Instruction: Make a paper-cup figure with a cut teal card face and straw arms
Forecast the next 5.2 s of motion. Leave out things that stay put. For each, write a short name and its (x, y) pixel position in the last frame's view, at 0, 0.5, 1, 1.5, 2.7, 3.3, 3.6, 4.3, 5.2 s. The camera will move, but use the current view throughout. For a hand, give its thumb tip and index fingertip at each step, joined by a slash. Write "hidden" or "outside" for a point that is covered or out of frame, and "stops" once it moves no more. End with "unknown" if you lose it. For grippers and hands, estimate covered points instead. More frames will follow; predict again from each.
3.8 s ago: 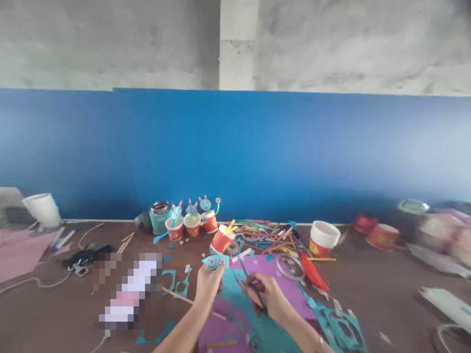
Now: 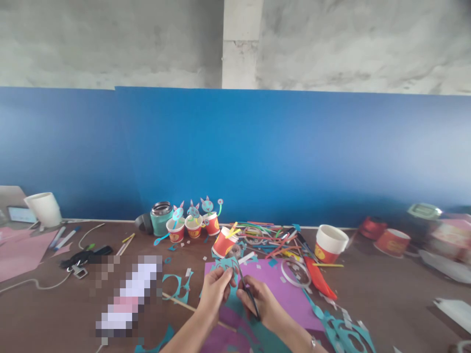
left hand: (233, 266)/(232, 284) (234, 266)/(232, 284) (233, 265)/(229, 283) (235, 267)/(227, 284) (232, 265)/(230, 280) (227, 262)/(223, 274) stops
right hand: (234, 293)/(241, 297) (235, 292)/(241, 297) (234, 294)/(242, 298) (235, 292)/(241, 298) (236, 293)/(243, 298) (235, 301)/(240, 304) stops

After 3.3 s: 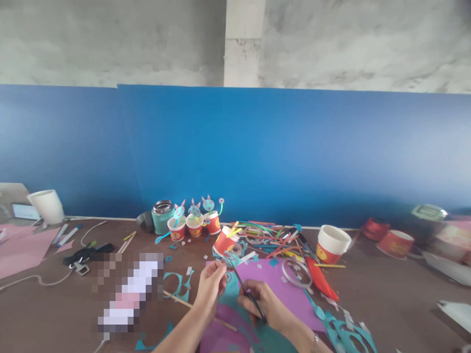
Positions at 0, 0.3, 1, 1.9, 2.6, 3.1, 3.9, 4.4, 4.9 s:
left hand: (228, 261)/(223, 273) (229, 263)/(224, 273) (229, 264)/(225, 275) (230, 263)/(225, 276) (233, 266)/(226, 277) (235, 268)/(227, 278) (233, 266)/(230, 279) (234, 270)/(229, 279) (234, 272)/(227, 278)

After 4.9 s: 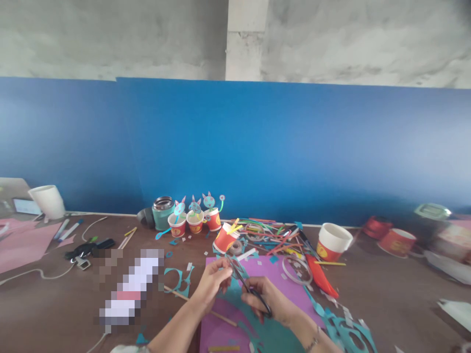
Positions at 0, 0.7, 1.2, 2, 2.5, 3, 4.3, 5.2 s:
black-handled scissors: (247, 287) (248, 289) (250, 289) (262, 273) (256, 279) (264, 273) (246, 283) (246, 283)
small teal card piece: (231, 268) (231, 272) (231, 276) (246, 280) (244, 276) (243, 265) (234, 260) (233, 259)
left hand: (234, 268)/(227, 274) (233, 272)/(226, 276) (233, 273)/(227, 276) (235, 286)/(235, 291) (241, 278)/(245, 281) (241, 274)/(238, 281) (237, 265)/(231, 274) (236, 265)/(231, 274)
right hand: (239, 297)/(244, 301) (242, 303)/(247, 304) (246, 306)/(249, 306) (253, 283)/(255, 271) (248, 294)/(249, 278) (250, 273)/(252, 266) (239, 290)/(242, 293) (238, 288)/(243, 294)

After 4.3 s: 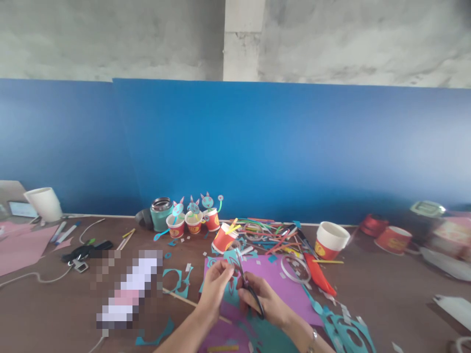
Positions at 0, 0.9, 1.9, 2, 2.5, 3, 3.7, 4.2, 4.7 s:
small teal card piece: (233, 260) (232, 259) (231, 261) (231, 261) (232, 262) (232, 263) (233, 265) (234, 270) (233, 271)
left hand: (236, 265)/(230, 274) (235, 265)/(230, 274) (238, 266)/(237, 278) (237, 266)/(236, 279) (237, 268)/(237, 279) (236, 269)/(234, 280) (237, 269)/(237, 280) (234, 272)/(230, 284) (234, 270)/(231, 282)

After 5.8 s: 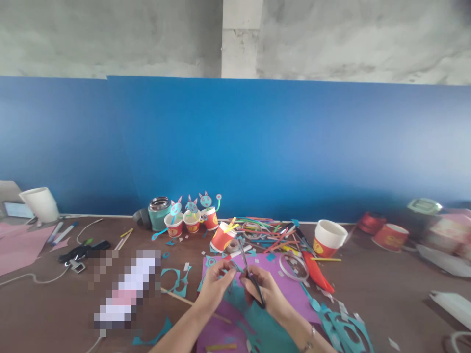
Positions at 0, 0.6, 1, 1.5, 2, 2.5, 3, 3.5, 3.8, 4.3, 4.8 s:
black-handled scissors: (249, 275) (244, 282) stops
small teal card piece: (237, 267) (230, 262) (230, 263) (230, 264) (230, 264) (230, 264) (230, 265) (231, 267) (231, 268) (231, 270) (230, 274)
left hand: (237, 269)/(233, 275) (232, 262)/(226, 270) (234, 265)/(229, 271) (233, 265)/(228, 271) (233, 266)/(228, 272) (234, 267)/(229, 273) (235, 267)/(229, 274) (236, 269)/(230, 276) (235, 271)/(229, 277) (235, 275)/(228, 278) (235, 279)/(229, 282)
right hand: (239, 279)/(242, 284) (235, 292)/(238, 295) (235, 293)/(238, 297) (236, 291)/(239, 296) (235, 292)/(240, 297) (235, 291)/(239, 297) (233, 291)/(240, 297) (234, 291)/(240, 298) (235, 291)/(240, 298) (235, 294)/(240, 298) (235, 296)/(239, 300)

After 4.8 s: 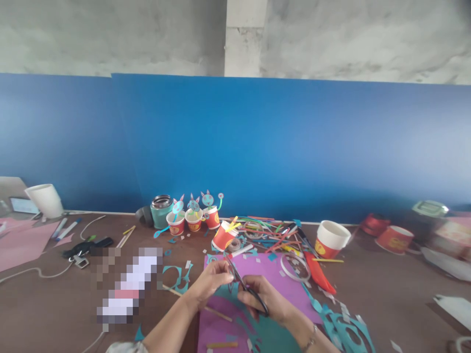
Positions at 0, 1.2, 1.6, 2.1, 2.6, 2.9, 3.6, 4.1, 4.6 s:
black-handled scissors: (244, 284) (256, 276) (255, 273) (256, 277) (257, 274) (256, 276) (244, 281) stops
small teal card piece: (232, 273) (225, 275) (226, 279) (230, 273) (235, 268) (242, 275) (233, 260) stops
left hand: (236, 278)/(230, 281) (224, 277)/(222, 283) (227, 287)/(231, 279) (230, 277)/(234, 278) (236, 274)/(235, 272) (239, 274)/(239, 277) (234, 265)/(231, 273) stops
right hand: (237, 295)/(241, 299) (244, 275)/(248, 271) (248, 274)/(251, 273) (246, 276)/(248, 267) (245, 275)/(248, 264) (241, 278)/(246, 266) (237, 290)/(236, 291) (238, 289)/(238, 294) (237, 288)/(240, 295)

